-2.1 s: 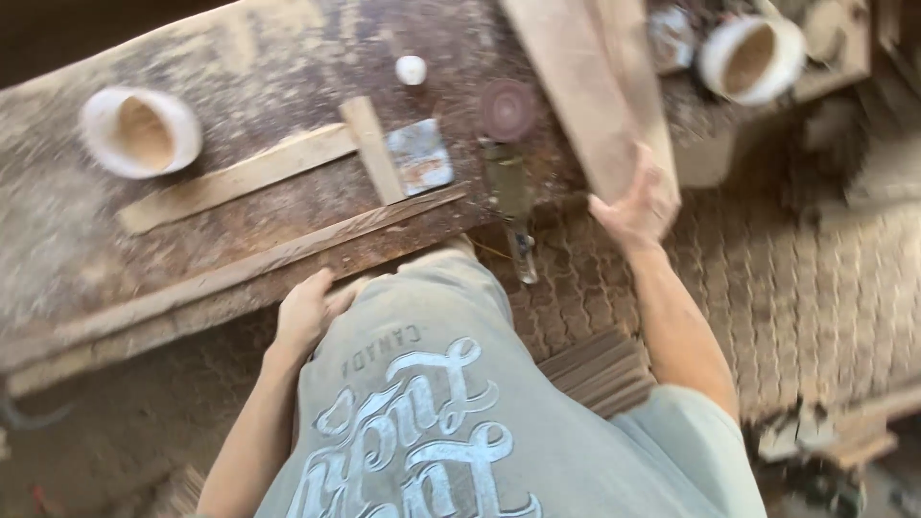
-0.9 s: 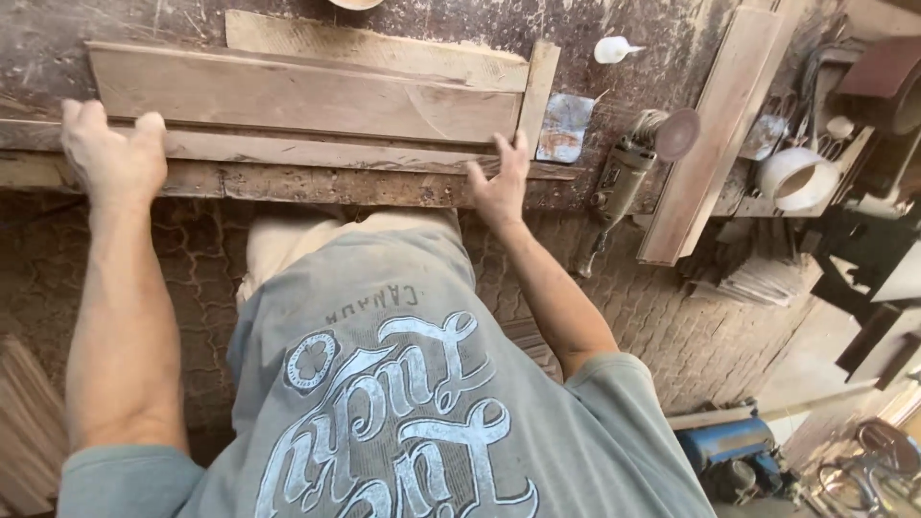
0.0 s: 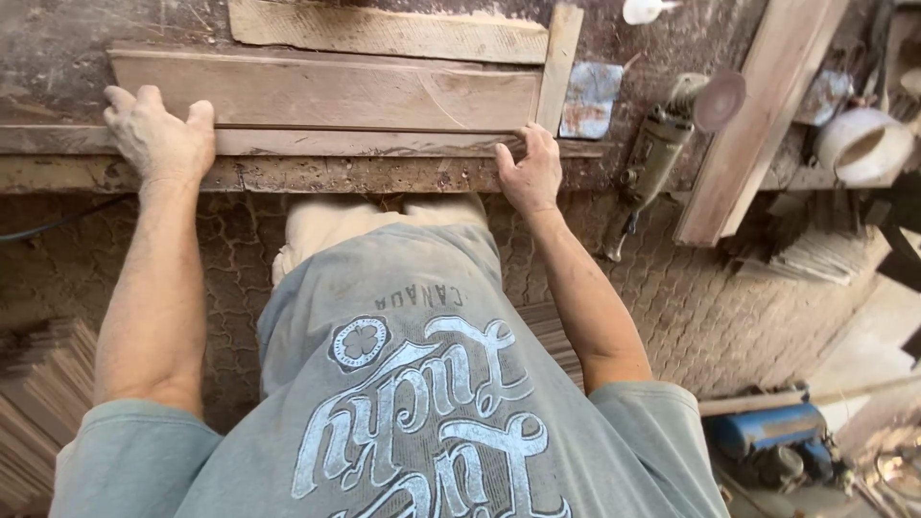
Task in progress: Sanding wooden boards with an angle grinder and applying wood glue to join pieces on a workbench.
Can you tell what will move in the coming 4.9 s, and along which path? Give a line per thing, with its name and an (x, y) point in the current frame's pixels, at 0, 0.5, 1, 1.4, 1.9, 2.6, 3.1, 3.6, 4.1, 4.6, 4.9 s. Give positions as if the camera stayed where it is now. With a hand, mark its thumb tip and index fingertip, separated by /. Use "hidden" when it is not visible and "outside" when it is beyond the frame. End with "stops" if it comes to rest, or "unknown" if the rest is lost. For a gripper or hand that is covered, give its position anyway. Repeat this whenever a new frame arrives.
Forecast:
long wooden board with a cracked edge: (328, 91) (333, 99) (323, 100) (322, 103) (331, 102) (340, 100) (338, 104) (342, 100) (345, 100) (353, 98) (357, 91)
left hand: (195, 109)/(154, 98) (275, 83)/(260, 107) (286, 85)/(271, 104) (288, 88)/(275, 107) (292, 89)/(273, 106) (423, 110)/(405, 89) (418, 110)/(406, 79) (425, 114)/(403, 75) (436, 112)/(407, 71) (469, 75)/(440, 81) (464, 76)/(444, 86)
right hand: (501, 148)/(519, 133) (508, 121)/(515, 75) (510, 91)/(512, 80) (511, 81)/(516, 86) (511, 86)/(516, 88) (517, 100)/(510, 88) (510, 87)/(502, 76) (552, 87)/(546, 90) (536, 85)/(520, 90) (545, 105)/(528, 80) (545, 102)/(531, 80)

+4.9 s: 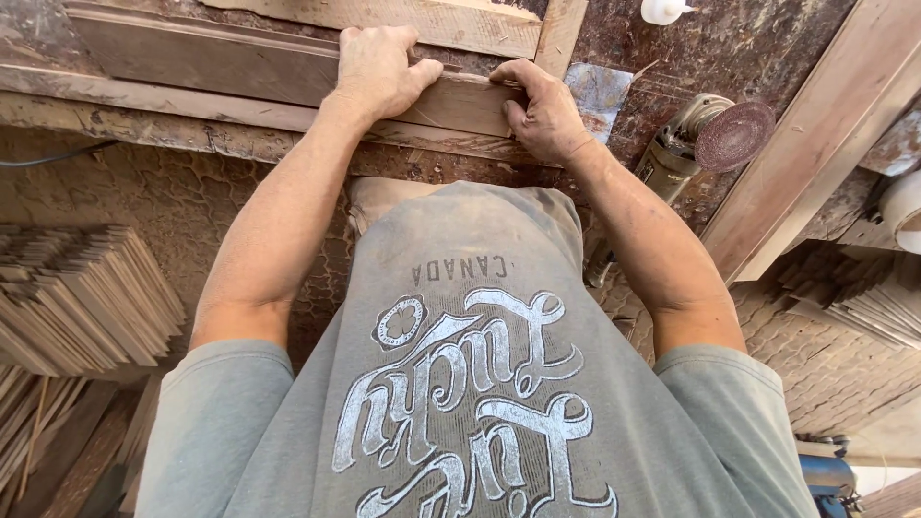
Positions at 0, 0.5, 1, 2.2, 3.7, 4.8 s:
small white glue bottle: (663, 9) (663, 9) (667, 13) (448, 129) (468, 135) (441, 125)
left hand: (433, 62)/(411, 70) (411, 67)/(406, 70) (656, 17)/(669, 4) (454, 134)/(444, 135) (470, 144)/(459, 155) (445, 130)/(435, 151)

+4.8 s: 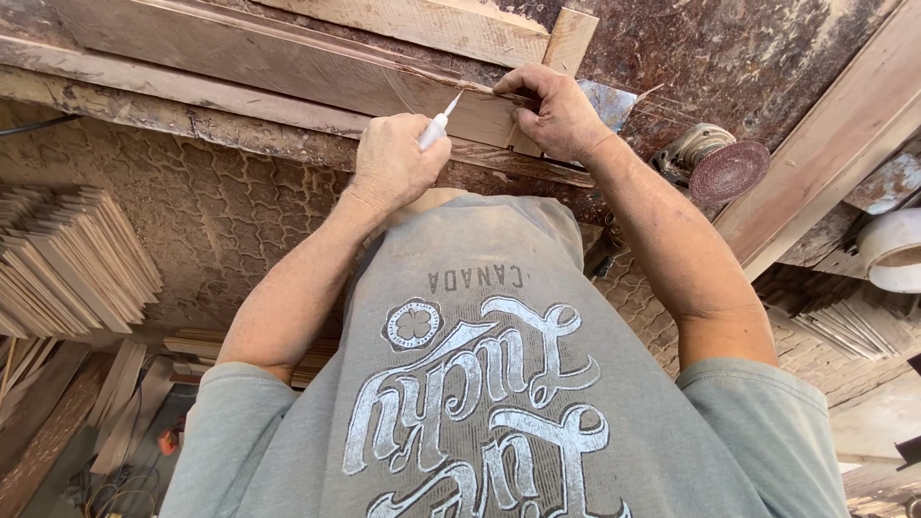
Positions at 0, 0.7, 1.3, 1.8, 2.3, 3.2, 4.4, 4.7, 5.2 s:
long wooden board with a cracked edge: (291, 65) (289, 65) (281, 63) (291, 59) (292, 53) (308, 64) (329, 73) (281, 59) (269, 58)
small white glue bottle: (433, 131) (389, 118) outside outside hidden hidden hidden hidden hidden
blue-grey piece of sandpaper: (609, 105) (609, 105) (609, 105) (609, 105) (609, 105) (609, 105) (524, 25) (456, 106) (373, 69)
left hand: (436, 138)/(425, 159) (390, 125)/(386, 149) outside unknown
right hand: (525, 112)/(502, 94) (529, 111)/(502, 92) (524, 113)/(502, 89) (517, 114)/(501, 88) (522, 109)/(496, 88) (529, 117)/(520, 92) (500, 104)/(483, 84) (498, 98)/(478, 77) (500, 100)/(474, 79)

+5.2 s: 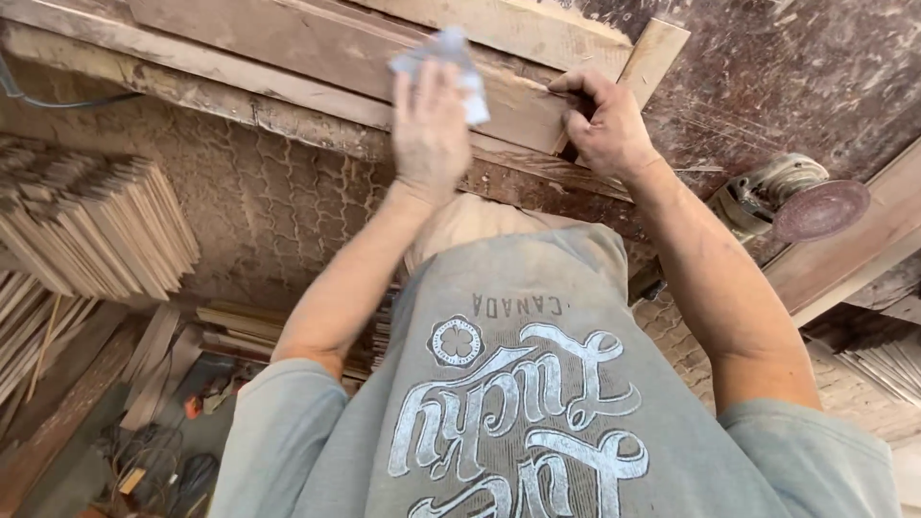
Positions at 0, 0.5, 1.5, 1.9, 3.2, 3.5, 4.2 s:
long wooden board with a cracked edge: (345, 60) (348, 52) (346, 52) (325, 48) (358, 51) (350, 51) (329, 55)
blue-grey piece of sandpaper: (443, 75) (430, 60) (501, 101) (385, 65) (296, 26) (303, 27) (440, 184)
left hand: (460, 105)/(465, 97) (455, 79)/(452, 80) (515, 130)/(518, 131) (418, 97)/(413, 110) (341, 69)/(335, 74) (355, 64)/(353, 71) (439, 153)/(446, 183)
right hand: (575, 116)/(551, 93) (579, 119)/(554, 92) (577, 120)/(564, 101) (563, 118)/(558, 109) (524, 114)/(548, 84) (455, 78)/(456, 32) (432, 191)/(443, 174)

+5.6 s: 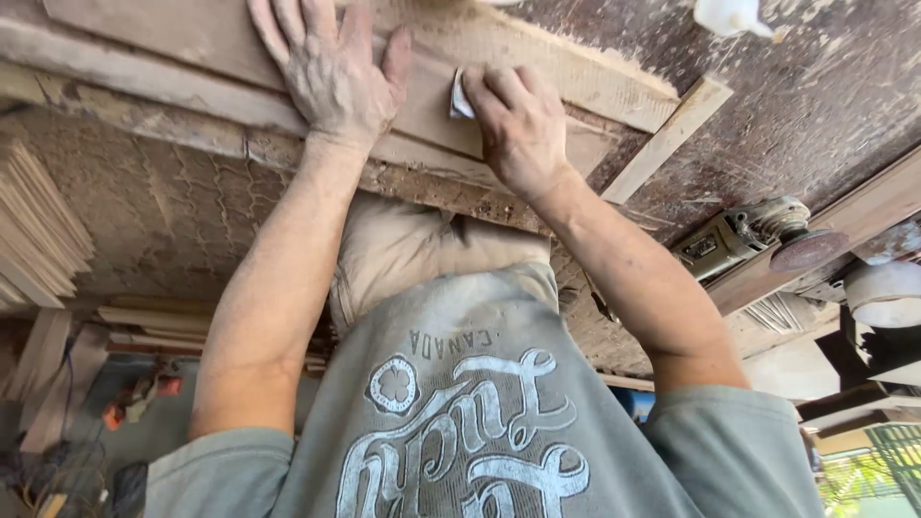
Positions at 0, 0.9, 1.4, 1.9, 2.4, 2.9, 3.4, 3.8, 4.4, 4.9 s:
small white glue bottle: (727, 13) (727, 13) (638, 97) (569, 163) (523, 142) (499, 129) (472, 111) (452, 100) (450, 107) (433, 103)
blue-grey piece of sandpaper: (463, 94) (703, 187) (739, 161) (743, 151) stops
left hand: (403, 21)/outside (516, 71)/(507, 46) (675, 52)/(687, 56) (561, 173)/(555, 168) (522, 158)/(509, 146) (499, 142)/(480, 133) (470, 130)/(452, 112) (454, 116)/(431, 109) (453, 116)/(426, 123) (438, 113)/(411, 124)
right hand: (481, 86)/(472, 72) (675, 177)/(710, 164) (684, 148)/(757, 141) (673, 143)/(737, 127) stops

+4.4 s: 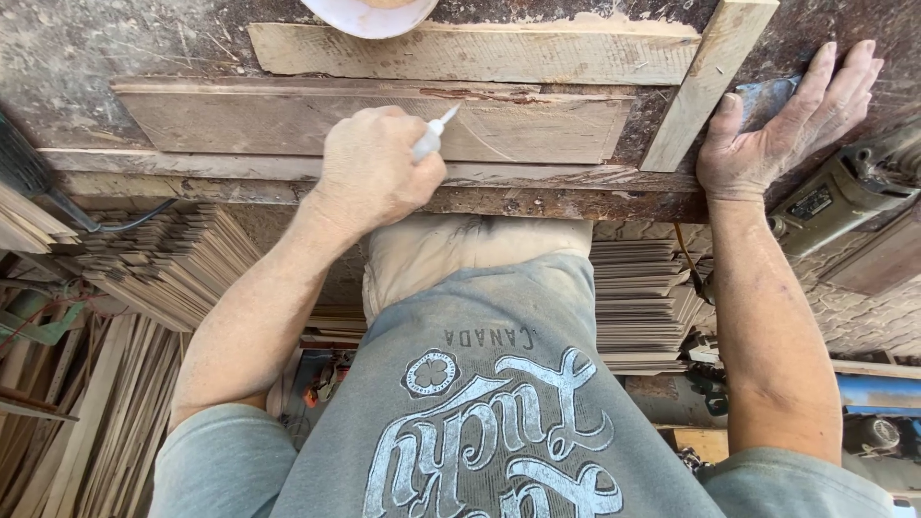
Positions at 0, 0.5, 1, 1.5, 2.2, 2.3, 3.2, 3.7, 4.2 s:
small white glue bottle: (426, 141) (411, 140) (503, 188) (395, 186) (313, 179) (311, 171) (308, 108) (302, 117) (305, 121)
blue-grey piece of sandpaper: (766, 102) (766, 102) (766, 102) (766, 102) (766, 102) (766, 102) outside (792, 69) (507, 115)
left hand: (430, 148)/(412, 159) (418, 149)/(402, 161) (504, 217)/(508, 187) (413, 208)/(389, 183) (324, 201)/(287, 197) (322, 192)/(294, 187) (318, 119)/(297, 107) (312, 121)/(296, 115) (312, 119)/(297, 116)
right hand: (727, 97)/(822, 52) (728, 98)/(826, 52) (808, 33)/outside (489, 117)/(479, 90) (459, 69)/(468, 94) (486, 102)/(483, 104) (886, 102)/outside (749, 80)/(835, 56) (526, 110)/(527, 116)

